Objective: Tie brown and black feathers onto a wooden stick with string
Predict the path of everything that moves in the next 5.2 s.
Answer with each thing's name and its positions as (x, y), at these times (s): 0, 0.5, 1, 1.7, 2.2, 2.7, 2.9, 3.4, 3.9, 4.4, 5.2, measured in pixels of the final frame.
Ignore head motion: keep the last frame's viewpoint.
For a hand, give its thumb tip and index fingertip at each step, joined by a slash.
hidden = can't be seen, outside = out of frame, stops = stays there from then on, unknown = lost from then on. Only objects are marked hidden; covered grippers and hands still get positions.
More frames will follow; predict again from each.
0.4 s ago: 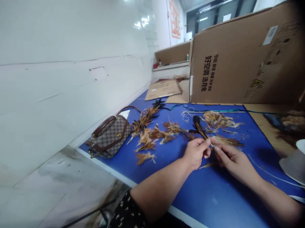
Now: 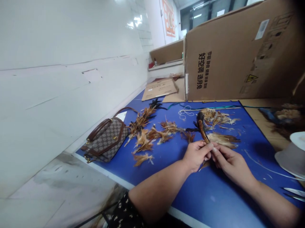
bunch of black and brown feathers: (203, 130) (206, 130) (200, 127) (181, 117) (192, 122) (221, 144) (222, 146) (227, 140) (222, 137) (217, 135) (224, 138)
single black feather: (191, 130) (191, 130) (191, 130) (194, 130) (207, 119) (229, 133) (236, 135) (246, 140) (238, 135) (231, 135) hidden
left hand: (215, 145)/(217, 147) (213, 145)/(214, 149) (207, 139)/(209, 143) (186, 128)/(189, 130) (199, 135)/(201, 139) (226, 160)/(226, 168) (227, 160)/(226, 166) (218, 156)/(219, 163) (218, 155)/(217, 160) (217, 151)/(215, 158) (215, 152)/(217, 157)
right hand: (212, 150)/(210, 156) (210, 151)/(210, 160) (212, 150)/(209, 151) (197, 129)/(197, 129) (209, 120)/(213, 123) (231, 141)/(231, 142) (235, 144)/(234, 143) (218, 152)/(219, 157) (225, 148)/(226, 149) (231, 146)/(233, 151) (220, 151)/(220, 153)

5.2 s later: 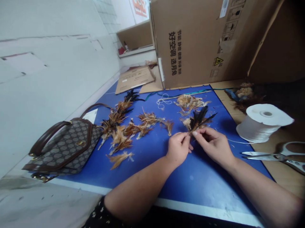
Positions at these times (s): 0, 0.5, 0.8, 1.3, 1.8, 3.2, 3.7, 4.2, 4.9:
bunch of black and brown feathers: (198, 121) (201, 121) (190, 119) (201, 123) (197, 122) (211, 132) (202, 134) (184, 152) (186, 144)
left hand: (191, 135)/(193, 139) (191, 137)/(193, 138) (192, 133)/(192, 138) (199, 141)/(198, 149) (201, 141)/(199, 146) (194, 135)/(195, 131) (186, 130)/(190, 131) (189, 131)/(194, 136) (192, 134)/(192, 140)
right hand: (195, 134)/(195, 135) (194, 134)/(194, 137) (197, 131)/(196, 136) (199, 131)/(200, 141) (194, 135)/(194, 140) (198, 132)/(204, 148) (195, 135)/(194, 144) (204, 132)/(200, 126) (199, 133)/(197, 133)

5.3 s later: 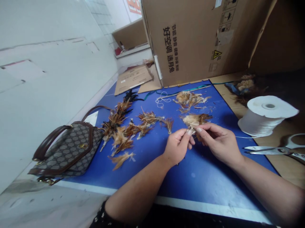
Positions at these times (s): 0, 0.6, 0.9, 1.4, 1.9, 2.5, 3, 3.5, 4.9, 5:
bunch of black and brown feathers: (187, 139) (186, 147) (186, 150) (175, 140) (181, 153) (182, 158) (181, 159) (181, 155) stops
left hand: (190, 129)/(192, 138) (190, 129)/(192, 133) (195, 134)/(195, 139) (180, 122)/(181, 127) (195, 133)/(192, 143) (198, 137)/(196, 145) (199, 137)/(195, 143) (193, 131)/(191, 137) (195, 134)/(192, 139) (196, 136)/(193, 139)
right hand: (198, 130)/(197, 129) (196, 132)/(194, 131) (196, 132)/(194, 132) (201, 131)/(202, 135) (196, 133)/(195, 134) (197, 135)/(191, 131) (197, 133)/(193, 136) (197, 134)/(189, 125) (196, 135)/(191, 129) (197, 134)/(192, 131)

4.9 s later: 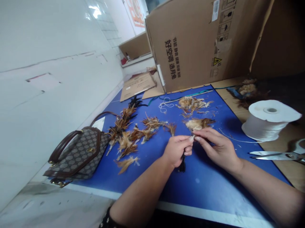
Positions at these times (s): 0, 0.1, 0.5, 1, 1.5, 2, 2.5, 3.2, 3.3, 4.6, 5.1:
bunch of black and brown feathers: (183, 159) (182, 159) (183, 158) (178, 153) (179, 152) (177, 151) (178, 156) (172, 155) (169, 154) (140, 137) (144, 138)
piece of white string: (165, 104) (165, 104) (165, 104) (165, 104) (165, 105) (153, 113) (165, 122) (164, 126) (167, 122) (155, 103) (225, 114)
left hand: (197, 139)/(194, 144) (198, 140)/(196, 143) (198, 139)/(196, 142) (184, 128)/(187, 132) (183, 126)/(188, 132) (180, 127)/(183, 129) (183, 130)/(186, 131) (189, 142)/(192, 145) (185, 140)/(189, 142) (133, 119)/(132, 120) (137, 120)/(137, 121)
right hand: (198, 139)/(193, 134) (199, 139)/(194, 136) (199, 137)/(196, 135) (175, 104)/(176, 104) (167, 102)/(168, 100) (176, 116)/(174, 115) (192, 142)/(184, 141) (184, 117)/(178, 113) (178, 114)/(173, 111) (178, 86)/(183, 89) unknown

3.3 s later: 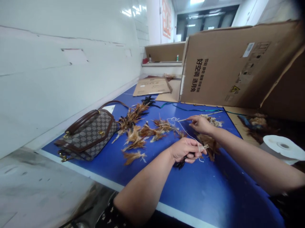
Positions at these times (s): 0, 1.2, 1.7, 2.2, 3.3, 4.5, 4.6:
bunch of black and brown feathers: (183, 160) (158, 136) (160, 137) (178, 163) (192, 169) (192, 173) (191, 173)
piece of white string: (183, 129) (191, 109) (246, 138) (228, 176) (212, 149) (209, 155) (209, 154)
left hand: (206, 150)/(206, 154) (155, 117)/(155, 117) (158, 119)/(160, 119) (191, 148)/(192, 150) (203, 152)/(205, 154) (206, 153)/(205, 159) (208, 155)/(206, 160)
right hand: (190, 124)/(186, 121) (222, 103)/(219, 105) unknown

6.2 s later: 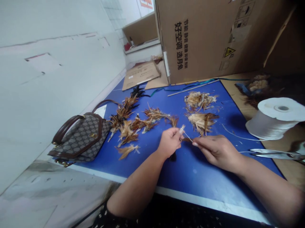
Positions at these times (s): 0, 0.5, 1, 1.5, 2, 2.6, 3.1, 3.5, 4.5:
bunch of black and brown feathers: (174, 150) (182, 144) (178, 157) (183, 163) (185, 162) (187, 161) (184, 155) (183, 156) (180, 158)
piece of white string: (188, 137) (197, 135) (195, 136) (203, 147) (200, 145) (201, 145) (197, 139) (189, 137) (197, 141)
left hand: (184, 130)/(183, 137) (191, 138)/(194, 142) (191, 133)/(191, 136) (198, 142)/(197, 147) unknown
right hand: (198, 146)/(193, 147) (200, 135)/(201, 141) (205, 140)/(202, 146) (213, 133)/(215, 148) (211, 132)/(212, 148) (210, 130)/(213, 145) (197, 143)/(195, 144) (195, 144)/(186, 138) (202, 133)/(205, 138)

